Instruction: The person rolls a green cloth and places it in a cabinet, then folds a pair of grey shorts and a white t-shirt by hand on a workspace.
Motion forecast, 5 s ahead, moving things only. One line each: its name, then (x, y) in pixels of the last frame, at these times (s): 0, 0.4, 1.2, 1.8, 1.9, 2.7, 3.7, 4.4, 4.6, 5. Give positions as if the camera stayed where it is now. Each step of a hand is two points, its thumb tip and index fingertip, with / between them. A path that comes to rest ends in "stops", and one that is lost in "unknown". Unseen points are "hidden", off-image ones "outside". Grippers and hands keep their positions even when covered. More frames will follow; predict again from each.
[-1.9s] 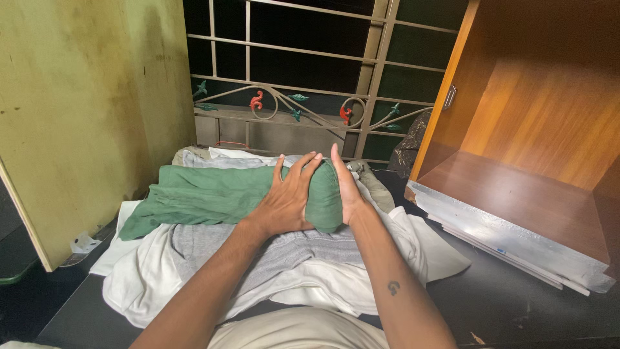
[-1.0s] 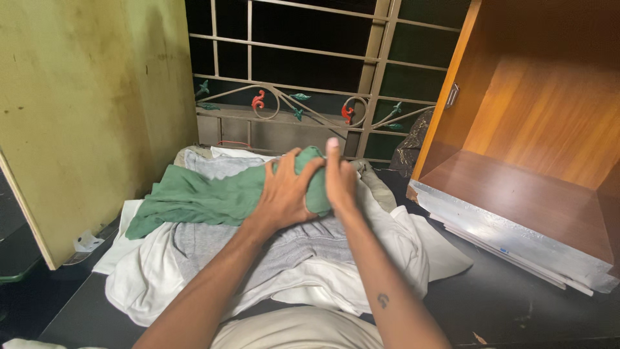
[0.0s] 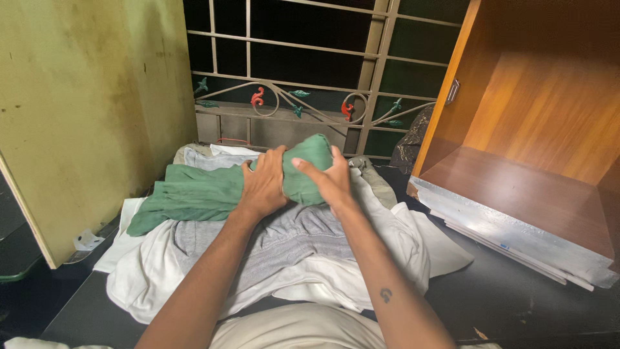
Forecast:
green cloth: (236, 189) (235, 192) (241, 186) (244, 186) (244, 187) (241, 192) (284, 171) (297, 184) stops
left hand: (294, 189)/(284, 147) (302, 195)/(287, 155) (310, 209)/(287, 146) (308, 216)/(298, 147) (306, 214)/(300, 152) (305, 212)/(296, 153) (294, 187)/(282, 154) (312, 226)/(291, 141) (318, 228)/(300, 142) (311, 213)/(305, 148)
right hand: (296, 163)/(311, 150) (287, 169)/(293, 151) (313, 155)/(296, 156) (324, 156)/(296, 163) (325, 154)/(294, 163) (286, 178)/(300, 158) (284, 176)/(293, 151) (313, 170)/(300, 168) (319, 170)/(304, 168) (317, 164)/(303, 162)

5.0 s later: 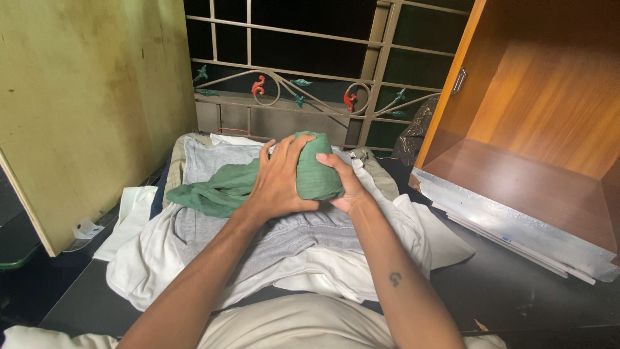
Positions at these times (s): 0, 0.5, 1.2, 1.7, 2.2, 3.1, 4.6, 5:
green cloth: (305, 173) (300, 160) (292, 160) (291, 159) (290, 161) (291, 157) (295, 169) (289, 174)
left hand: (315, 205)/(310, 139) (306, 201)/(300, 138) (282, 179)/(284, 137) (290, 181)/(274, 149) (294, 194)/(281, 154) (273, 170)/(276, 138) (290, 195)/(290, 145) (298, 206)/(293, 144)
right hand: (322, 155)/(307, 153) (293, 166)/(303, 143) (308, 151)/(326, 128) (289, 167)/(315, 124) (286, 172)/(306, 131) (308, 154)/(335, 134) (309, 158)/(311, 149) (303, 156)/(290, 158)

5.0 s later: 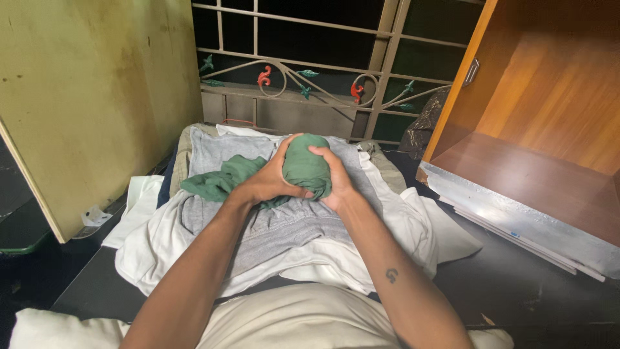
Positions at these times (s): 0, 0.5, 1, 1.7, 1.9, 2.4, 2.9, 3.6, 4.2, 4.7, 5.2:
green cloth: (298, 167) (276, 142) (263, 170) (264, 169) (265, 169) (297, 167) (307, 178) (303, 155) (289, 180) (298, 167) (300, 161)
left hand: (307, 199)/(304, 136) (284, 156)/(276, 132) (266, 147)/(271, 141) (267, 148)/(274, 146) (270, 149)/(276, 145) (306, 190)/(297, 137) (313, 206)/(311, 146) (251, 162)/(248, 143) (279, 212)/(274, 136) (300, 190)/(294, 143) (308, 184)/(291, 141)
right hand: (314, 148)/(299, 151) (260, 165)/(271, 146) (186, 344)/(204, 288) (190, 333)/(209, 285) (199, 274)/(212, 255) (321, 141)/(339, 141) (308, 166)/(311, 160) (351, 151)/(341, 150) (323, 171)/(336, 161) (309, 166)/(330, 139) (298, 168)/(320, 132)

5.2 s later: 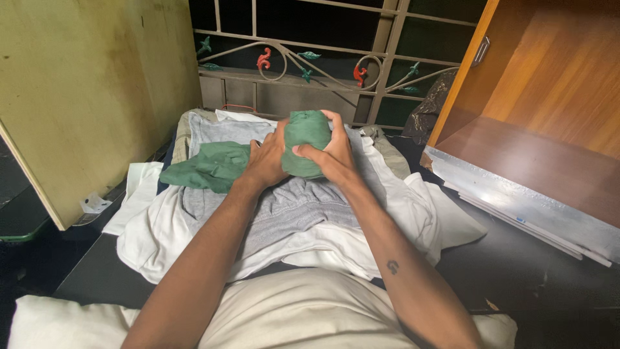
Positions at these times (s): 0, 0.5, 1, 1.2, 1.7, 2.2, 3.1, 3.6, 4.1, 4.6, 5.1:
green cloth: (298, 143) (303, 154) (313, 151) (309, 147) (307, 156) (307, 151) (302, 150) (314, 149) (305, 148) (310, 148) (313, 141)
left hand: (306, 167)/(289, 122) (309, 183)/(295, 117) (322, 184)/(311, 114) (314, 181)/(306, 112) (303, 188)/(307, 123) (301, 186)/(297, 129) (296, 175)/(289, 117) (316, 186)/(306, 114) (312, 180)/(300, 117) (307, 185)/(302, 120) (283, 164)/(287, 116)
right hand: (296, 150)/(318, 112) (316, 140)/(310, 129) (335, 134)/(317, 134) (326, 133)/(321, 129) (298, 150)/(309, 130) (324, 137)/(330, 128) (313, 140)/(312, 128) (337, 132)/(316, 132) (314, 133)/(322, 126) (303, 148)/(321, 130) (325, 133)/(333, 127)

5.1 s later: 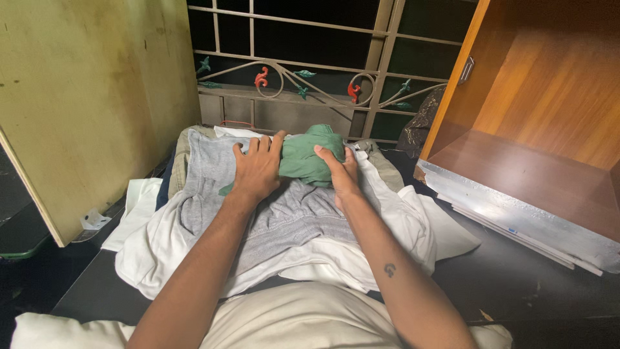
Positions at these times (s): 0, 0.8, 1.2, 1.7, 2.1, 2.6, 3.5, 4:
left hand: (279, 179)/(282, 133) (302, 195)/(286, 131) (314, 196)/(296, 125) (310, 188)/(286, 126) (308, 191)/(291, 130) (292, 182)/(292, 131) (299, 193)/(285, 129) (272, 134)/(292, 131)
right hand: (319, 149)/(328, 143) (308, 154)/(309, 142) (327, 144)/(308, 146) (315, 145)/(313, 141) (290, 168)/(316, 137) (317, 151)/(333, 144) (314, 149)/(312, 142) (320, 143)/(306, 146)

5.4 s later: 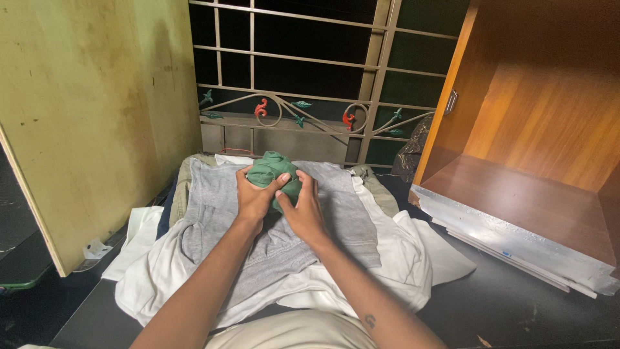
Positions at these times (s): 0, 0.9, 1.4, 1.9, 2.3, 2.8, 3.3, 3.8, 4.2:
green cloth: (272, 177) (329, 171) (366, 155) (434, 164) (460, 180) (458, 177) (455, 177) (452, 175) (451, 171)
left hand: (287, 176)/(259, 166) (313, 198)/(314, 161) (373, 175)/(344, 138) (436, 181)/(422, 139) (461, 198)/(453, 158) (454, 192)/(452, 158) (440, 185)/(453, 157) (448, 186)/(455, 160) (439, 185)/(436, 178)
right hand: (279, 193)/(299, 172) (321, 163)/(322, 159) (386, 142)/(371, 146) (459, 149)/(437, 161) (484, 172)/(475, 187) (465, 179)/(459, 181) (456, 184)/(456, 181) (453, 180)/(456, 178) (453, 182)/(465, 172)

